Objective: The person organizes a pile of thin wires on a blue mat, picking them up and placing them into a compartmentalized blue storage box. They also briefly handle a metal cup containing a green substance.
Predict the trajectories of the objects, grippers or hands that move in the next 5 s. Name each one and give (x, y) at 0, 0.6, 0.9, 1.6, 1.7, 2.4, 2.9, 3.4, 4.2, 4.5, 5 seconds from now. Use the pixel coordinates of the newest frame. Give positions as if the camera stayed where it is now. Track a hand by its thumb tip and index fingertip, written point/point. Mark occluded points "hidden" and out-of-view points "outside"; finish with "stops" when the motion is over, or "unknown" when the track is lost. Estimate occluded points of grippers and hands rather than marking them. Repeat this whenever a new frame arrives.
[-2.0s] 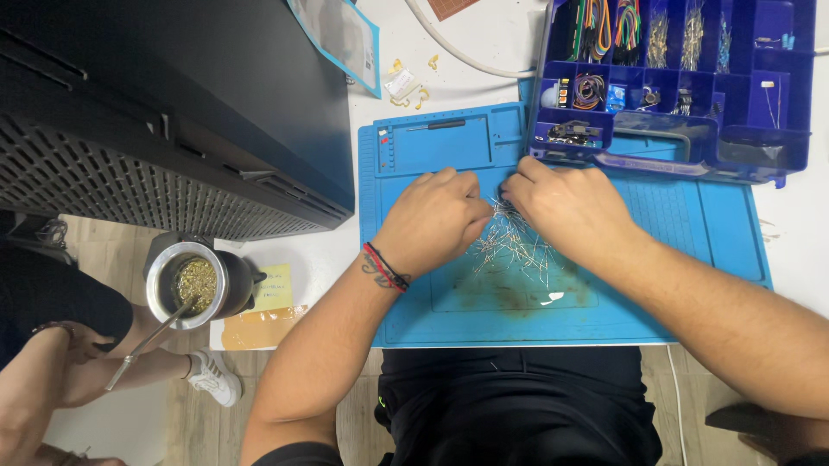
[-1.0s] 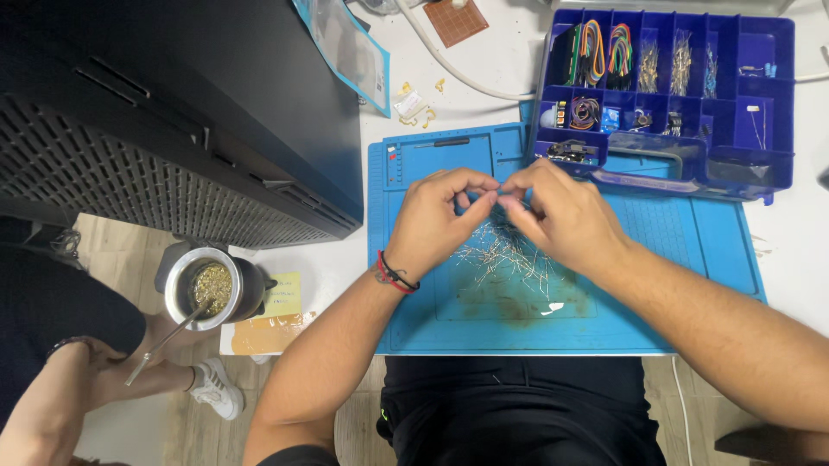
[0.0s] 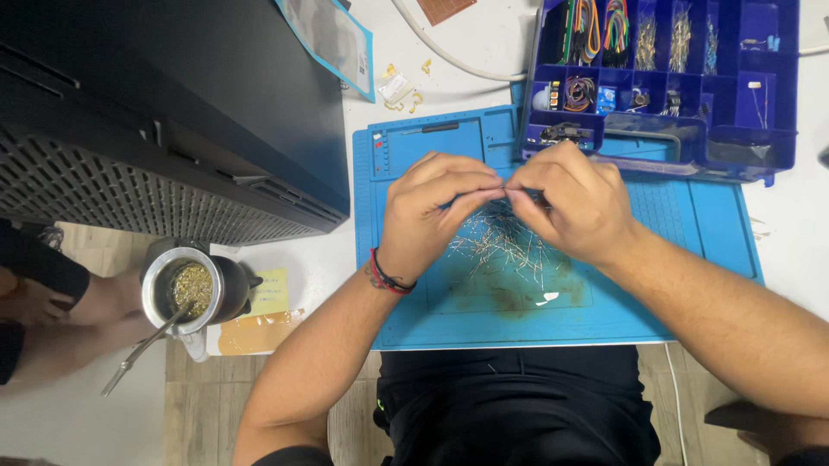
thin wire resistor: (505, 189) (513, 204) (519, 201) (592, 116) (668, 49) hidden hidden hidden hidden hidden hidden
left hand: (498, 189)/(503, 181) (508, 209)/(516, 207) (513, 210)/(518, 204) (489, 188)/(486, 161) (479, 184)/(478, 165) (454, 167)/(463, 151) (446, 162)/(465, 143) (452, 164)/(476, 149) (497, 186)/(500, 182) stops
right hand: (508, 185)/(509, 182) (521, 197)/(522, 203) (520, 195)/(522, 199) (601, 107)/(606, 118) (672, 38)/(690, 49) (655, 65)/(669, 41) (508, 195)/(521, 203) (510, 194)/(515, 201) (514, 182)/(515, 181) (514, 178)/(516, 174) (518, 176)/(517, 182)

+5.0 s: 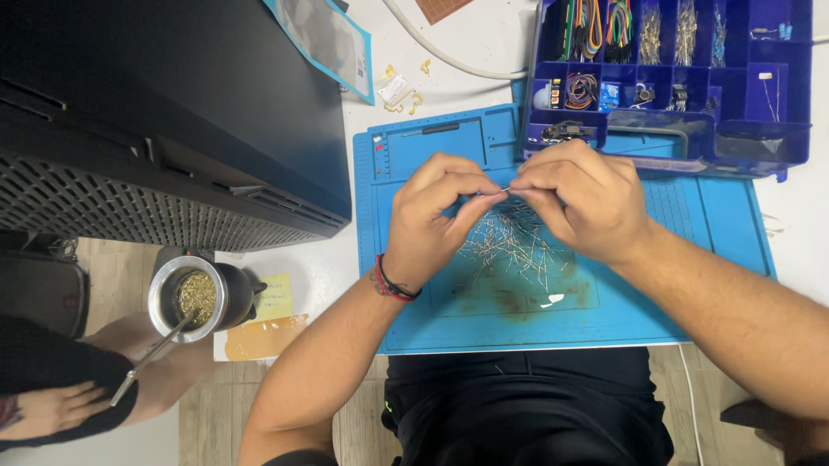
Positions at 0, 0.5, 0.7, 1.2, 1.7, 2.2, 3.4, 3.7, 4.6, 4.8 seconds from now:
metal-rimmed mate cup with straw: (201, 296) (201, 296) (201, 296) (201, 296) (201, 296) (201, 296) (203, 318) (202, 327) (400, 355) (429, 356)
thin wire resistor: (508, 190) (510, 189) (510, 188) (511, 190) (684, 11) hidden hidden hidden hidden hidden
left hand: (500, 191)/(501, 186) (504, 194)/(506, 186) (502, 193)/(501, 188) (504, 193)/(494, 191) (486, 178)/(475, 184) (564, 366)/(531, 328) (243, 323)/(170, 301) (247, 329)/(163, 319) (449, 388)/(356, 307) (476, 395)/(384, 307)
right hand: (518, 178)/(517, 184) (519, 177)/(521, 181) (521, 178)/(520, 181) (529, 175)/(525, 181) (686, 26)/(703, 12) (701, 44)/(718, 20) (580, 285)/(581, 271) (604, 259)/(604, 253) (612, 208)/(597, 207) (589, 201)/(599, 191)

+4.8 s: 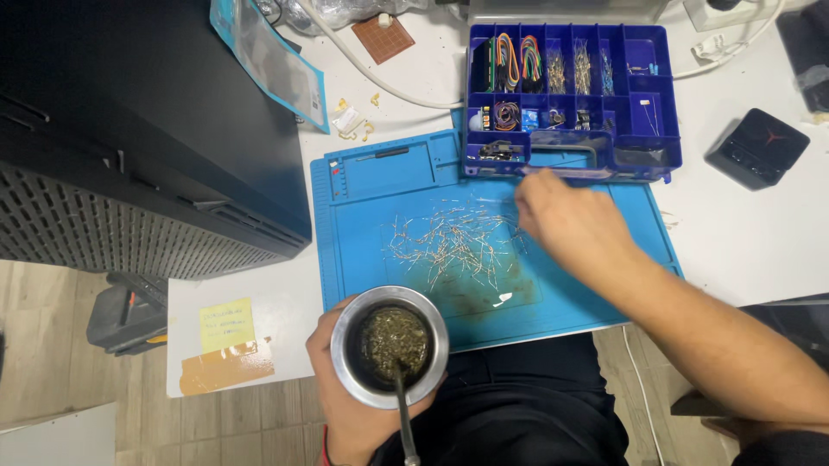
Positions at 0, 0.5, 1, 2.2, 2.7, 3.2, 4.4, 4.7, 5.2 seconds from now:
metal-rimmed mate cup with straw: (391, 344) (409, 341) (451, 341) (404, 338) (228, 332) (207, 322) (216, 312) stops
thin wire resistor: (521, 197) (550, 65) hidden hidden hidden hidden hidden hidden hidden
left hand: (438, 383)/(347, 307) (451, 397)/(359, 310) (487, 399)/(404, 305) (452, 392)/(349, 309) (288, 329)/(175, 337) (265, 300)/(159, 322) (362, 435)/(319, 437) (464, 269)/(440, 227) (452, 201)/(446, 195)
right hand: (524, 207)/(531, 198) (556, 60)/(557, 60) (531, 109)/(532, 108) (515, 138)/(515, 131) (482, 210)/(493, 204) (481, 218)/(490, 207) (457, 211)/(457, 208) (453, 215)/(449, 203) (464, 192)/(460, 190)

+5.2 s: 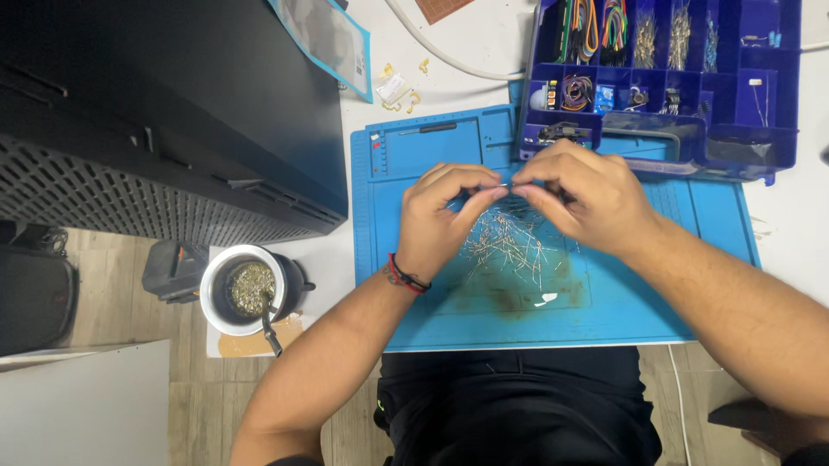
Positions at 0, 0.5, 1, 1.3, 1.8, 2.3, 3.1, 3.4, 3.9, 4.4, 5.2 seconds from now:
thin wire resistor: (508, 185) (505, 191) (506, 190) (508, 198) (509, 197) (508, 192) (478, 169) (472, 164) (472, 163) (494, 177) (472, 163)
left hand: (506, 190)/(499, 183) (501, 193)/(499, 191) (497, 190)/(502, 188) (502, 199)/(502, 197) (503, 201)/(506, 196) (500, 196)/(502, 187) (474, 174)/(478, 166) (468, 169)/(469, 159) (473, 168)/(472, 157) (492, 186)/(494, 175) (473, 170)/(480, 153)
right hand: (520, 181)/(517, 178) (514, 190)/(513, 187) (517, 182)/(518, 182) (518, 190)/(515, 189) (517, 190)/(515, 188) (515, 177)/(515, 182) (510, 193)/(511, 182) (508, 183)/(510, 192) (503, 183)/(509, 181) (504, 174)/(502, 171) (549, 193)/(520, 184)

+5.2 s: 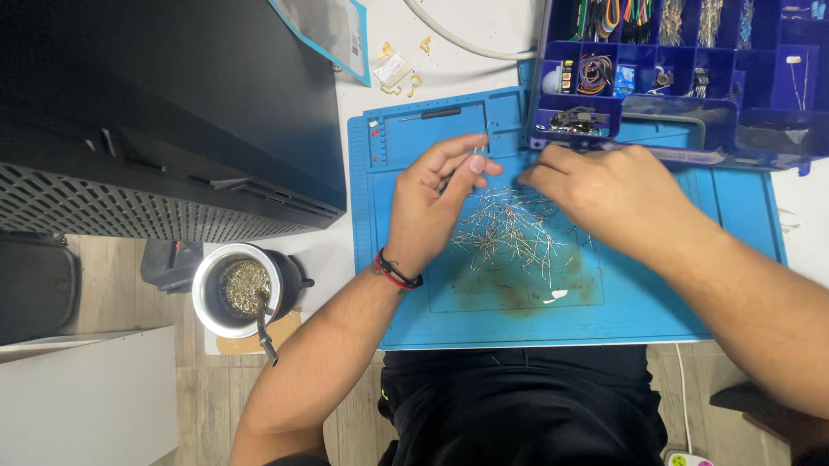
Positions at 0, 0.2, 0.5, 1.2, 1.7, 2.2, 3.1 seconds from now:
left hand: (480, 161)/(488, 141) (483, 163)/(491, 151) (479, 159)/(487, 141) (487, 166)/(489, 147) (501, 180)/(510, 172) (498, 178)/(499, 175) (500, 179)/(506, 176)
right hand: (562, 183)/(530, 174) (561, 186)/(533, 175) (543, 182)/(547, 187) (529, 185)/(543, 188) (531, 180)/(530, 175) (523, 177)/(524, 175) (523, 173)/(525, 175)

